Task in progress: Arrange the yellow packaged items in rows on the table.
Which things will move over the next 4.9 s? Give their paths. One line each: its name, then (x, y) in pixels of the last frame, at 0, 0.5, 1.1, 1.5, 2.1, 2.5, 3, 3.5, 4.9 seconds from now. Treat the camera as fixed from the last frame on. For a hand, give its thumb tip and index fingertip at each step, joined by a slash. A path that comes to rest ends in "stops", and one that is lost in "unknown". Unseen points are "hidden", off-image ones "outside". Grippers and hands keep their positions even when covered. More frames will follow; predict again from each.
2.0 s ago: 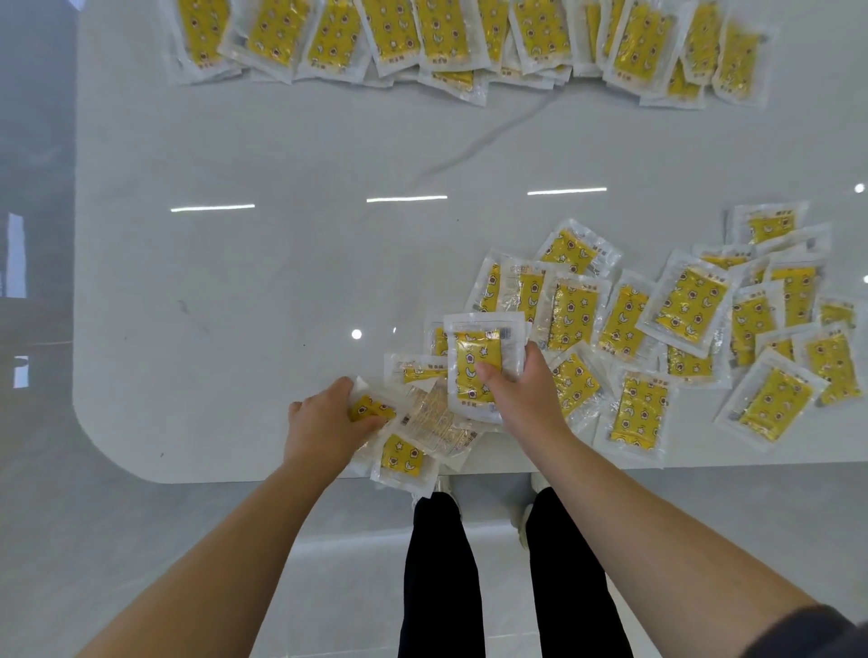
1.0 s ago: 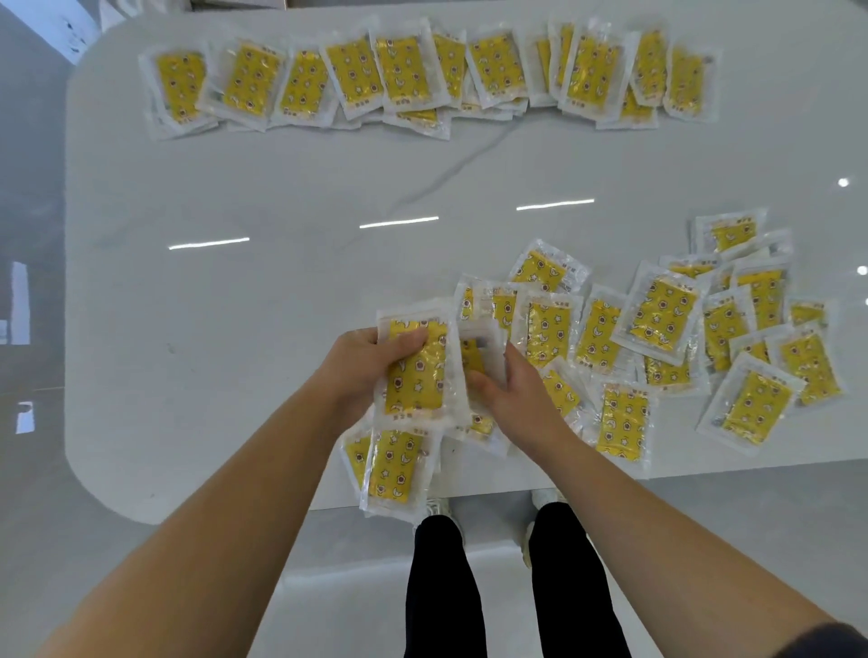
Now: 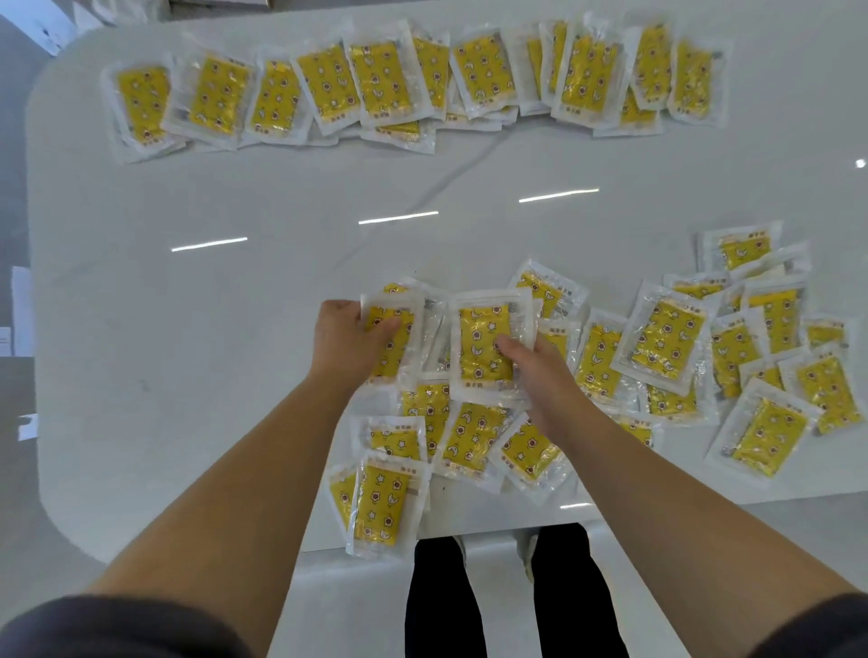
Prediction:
bunch of yellow packets: (486, 343) (523, 316) (558, 130) (481, 76) (472, 77) stops
bunch of yellow packets: (388, 339) (388, 292) (444, 129) (396, 89) (368, 95) (362, 78) stops
bunch of yellow packets: (381, 505) (381, 505) (381, 505) (381, 505) (381, 505) (381, 505) (381, 505) (388, 478) (469, 382)
bunch of yellow packets: (342, 494) (342, 494) (342, 494) (342, 494) (342, 494) (342, 494) (342, 494) (342, 494) (381, 483)
left hand: (397, 316)/(379, 336) (394, 262)/(376, 280) (454, 79)/(436, 101) (401, 39)/(382, 63) (353, 57)/(304, 40) (405, 275)/(390, 258) (401, 521)/(363, 437) (392, 461)/(368, 423) (381, 465)/(350, 429)
right hand: (494, 334)/(488, 326) (533, 310)/(528, 301) (576, 110)/(578, 104) (505, 43)/(538, 33) (541, 47)/(559, 22) (522, 250)/(509, 227) (460, 417)/(439, 401) (414, 437)/(405, 408) (473, 380)/(469, 367)

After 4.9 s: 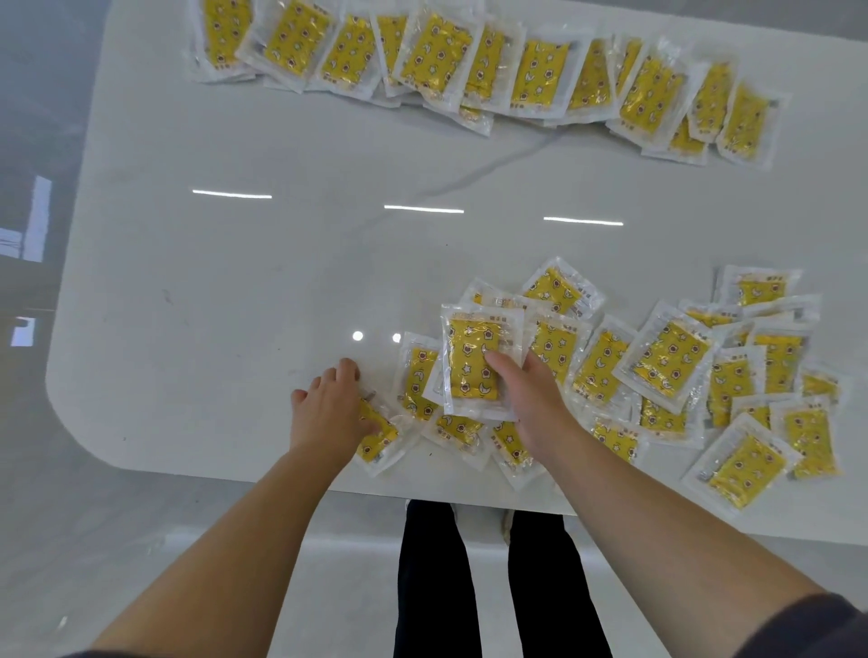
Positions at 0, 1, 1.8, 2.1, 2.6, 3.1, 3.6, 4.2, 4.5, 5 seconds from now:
bunch of yellow packets: (476, 360) (515, 344) (321, 61) (333, 49) (332, 45) (335, 52) stops
bunch of yellow packets: (376, 431) (409, 377) (226, 36) (247, 33) (267, 44) (269, 32) stops
bunch of yellow packets: (506, 331) (506, 331) (506, 331) (506, 331) (506, 331) (506, 331) (506, 331) (506, 331) (507, 334) (538, 292)
left hand: (376, 419)/(354, 378) (414, 353)/(409, 343) outside/(254, 15) outside (271, 62)/outside (270, 76)/(269, 18) (343, 162)/(352, 142) (494, 312)/(457, 282) (486, 298)/(469, 307) (490, 251)/(491, 270)
right hand: (483, 354)/(480, 342) (524, 335)/(518, 327) (315, 26)/(354, 39) (355, 12)/(384, 22) (377, 17)/(376, 7) (365, 39)/(371, 4) (413, 168)/(403, 136) (567, 325)/(556, 289) (558, 322)/(546, 289) (519, 289)/(513, 286)

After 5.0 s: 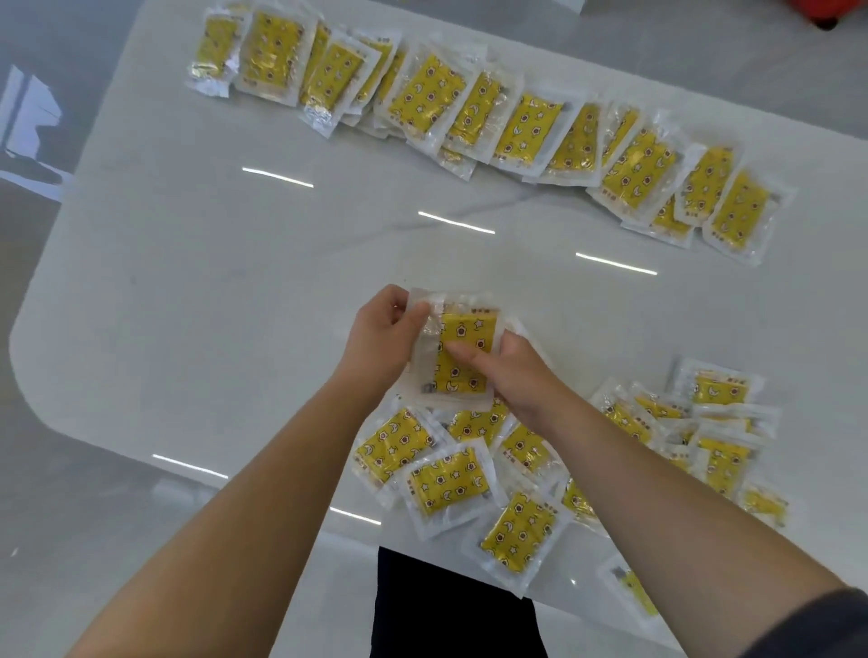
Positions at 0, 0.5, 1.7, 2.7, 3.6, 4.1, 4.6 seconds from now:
bunch of yellow packets: (465, 350) (515, 391) (563, 420) (374, 102) (505, 100) (517, 113) (520, 112)
bunch of yellow packets: (395, 445) (412, 444) (466, 482) (255, 46) (347, 76) (340, 85) (340, 85)
left hand: (423, 301)/(422, 320) (429, 456)/(382, 418) (454, 480)/(457, 465) (274, 35)/(264, 33) (351, 50)/(351, 18) (463, 141)/(503, 94) (498, 157)/(519, 94)
right hand: (445, 344)/(448, 338) (499, 379)/(501, 377) (557, 405)/(549, 403) (364, 78)/(384, 98) (518, 83)/(524, 94) (563, 110)/(557, 100) (578, 126)/(564, 121)

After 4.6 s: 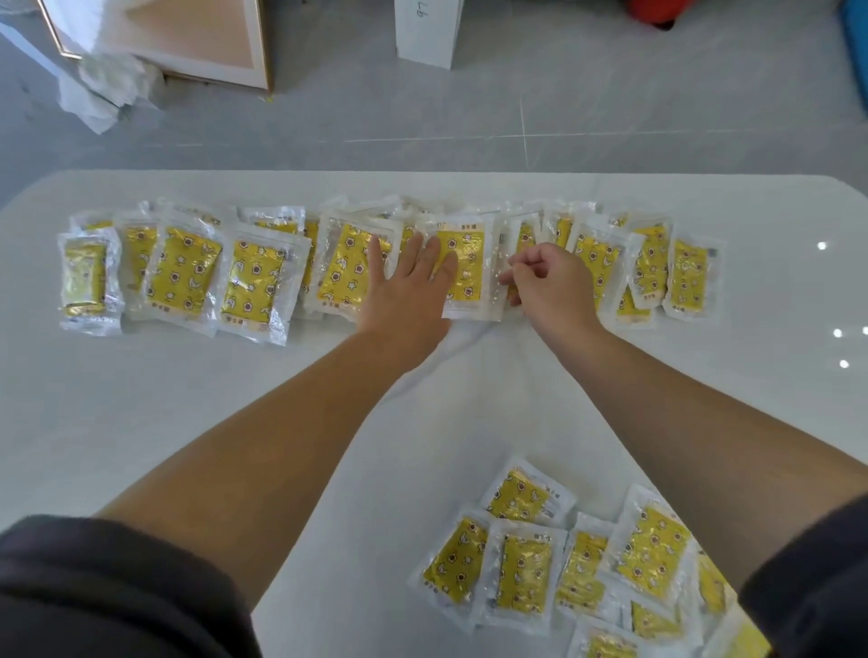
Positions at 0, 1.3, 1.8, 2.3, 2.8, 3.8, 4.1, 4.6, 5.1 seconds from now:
bunch of yellow packets: (523, 574) (530, 559) (493, 545) (527, 561) (510, 587) (482, 604) (489, 601) (478, 598) (492, 391)
bunch of yellow packets: (519, 497) (527, 488) (590, 470) (622, 552) outside outside outside outside (591, 361)
yellow packet: outside outside outside outside outside outside outside outside (552, 358)
left hand: (450, 309)/(451, 242) (504, 540)/(473, 533) (466, 542)/(481, 547) (500, 557)/(506, 557) (486, 590)/(491, 588) (457, 618)/(461, 610) (466, 616)/(470, 608) (456, 614)/(461, 609) (475, 393)/(466, 404)
right hand: (524, 264)/(509, 266) (564, 479)/(558, 486) (624, 452)/(631, 470) (640, 535)/(608, 511) outside/(628, 657) outside outside outside/(593, 657) (593, 351)/(591, 335)

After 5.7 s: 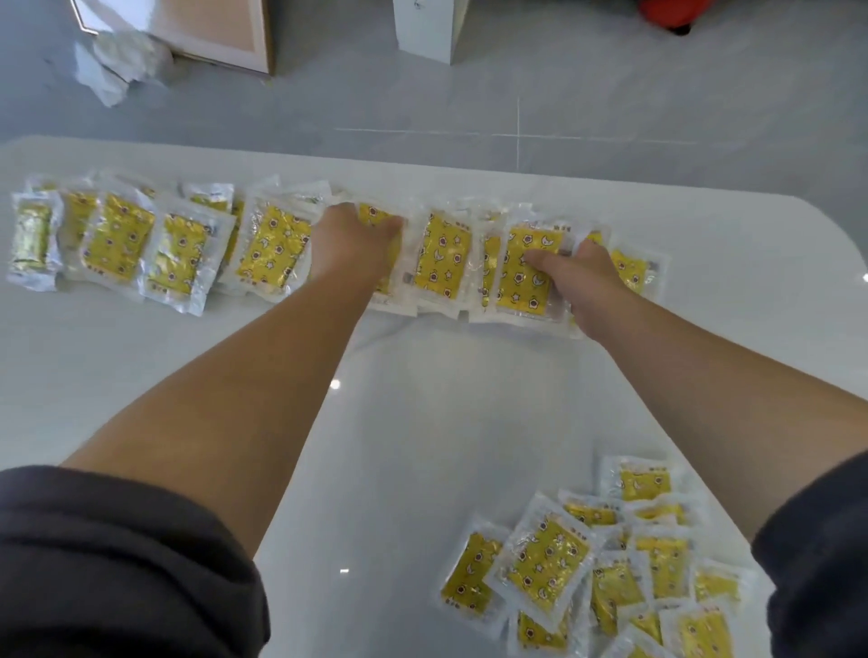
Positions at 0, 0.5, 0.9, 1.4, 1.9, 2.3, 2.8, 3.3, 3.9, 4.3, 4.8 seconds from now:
bunch of yellow packets: (441, 255) (486, 220) (557, 273) (564, 283) stops
bunch of yellow packets: (529, 271) (628, 270) (616, 278) (627, 280) stops
yellow packet: (492, 271) (580, 270) hidden hidden hidden hidden hidden hidden hidden hidden hidden
bunch of yellow packets: (659, 513) (659, 513) (659, 513) (659, 513) (659, 513) (647, 506) (641, 491) (565, 523) (586, 522) (576, 512) (605, 488)
bunch of yellow packets: (547, 562) (547, 562) (547, 562) (547, 562) (547, 562) (547, 562) (547, 562) (547, 562) (534, 575) (525, 565) (475, 468)
left hand: (396, 212)/(367, 230) (481, 172)/(468, 187) (529, 244)/(529, 224) (540, 428)/(539, 422) (572, 542)/(560, 528) (539, 549)/(527, 532) (594, 512)/(537, 443) (517, 483)/(513, 492) (525, 567)/(444, 538) (497, 547)/(467, 547) (449, 489)/(451, 498)
right hand: (520, 246)/(543, 252) (640, 260)/(639, 249) (646, 269)/(657, 243) (647, 426)/(633, 387) (667, 499)/(680, 447) (650, 498)/(661, 493) (638, 424)/(665, 437) (544, 494)/(534, 479) (563, 494)/(564, 473) (559, 497)/(557, 473) (594, 469)/(583, 451)

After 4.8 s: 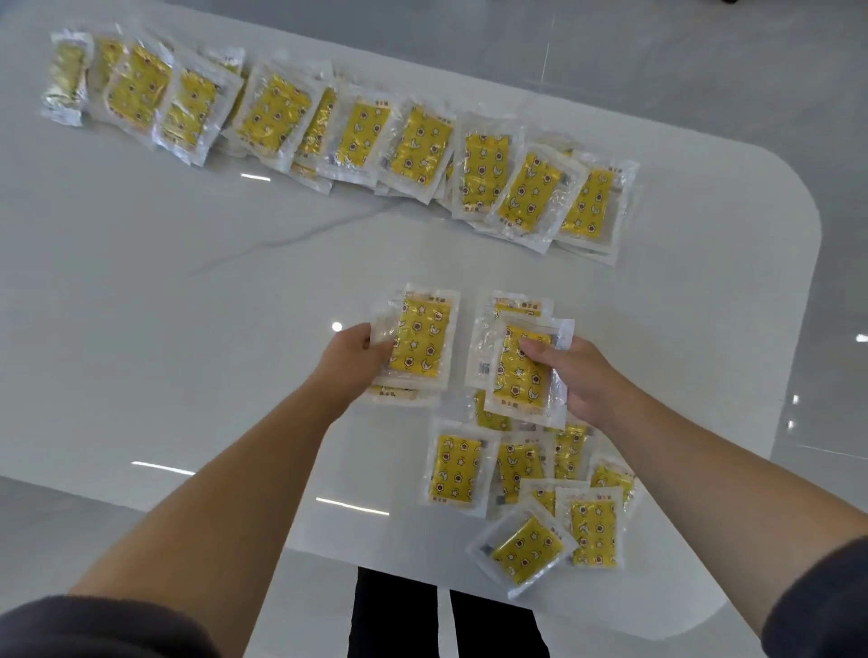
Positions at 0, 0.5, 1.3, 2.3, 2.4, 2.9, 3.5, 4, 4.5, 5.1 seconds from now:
bunch of yellow packets: (525, 366) (429, 239) (329, 127) (434, 139) (444, 152) stops
bunch of yellow packets: (419, 336) (344, 191) (169, 109) (152, 90) stops
bunch of yellow packets: (571, 448) (571, 448) (571, 448) (571, 448) (571, 448) (568, 445) (564, 442) (570, 418) (553, 407) (592, 328)
bunch of yellow packets: (456, 468) (456, 468) (456, 468) (456, 468) (456, 468) (456, 468) (462, 460) (478, 430) (488, 414) (485, 336)
left hand: (391, 344)/(392, 354) (314, 190)/(301, 192) (133, 46)/(137, 76) (272, 139)/(284, 126) (282, 155)/(296, 144) (398, 363)/(406, 353) (477, 452)/(435, 437) (484, 408)/(465, 416) (479, 395)/(475, 398) (475, 302)/(469, 300)
right hand: (517, 345)/(515, 337) (421, 208)/(437, 211) (364, 97)/(356, 110) (471, 99)/(468, 125) (478, 111)/(485, 127) (540, 360)/(542, 342) (566, 432)/(591, 418) (586, 400)/(598, 416) (568, 381)/(589, 393) (615, 311)/(627, 318)

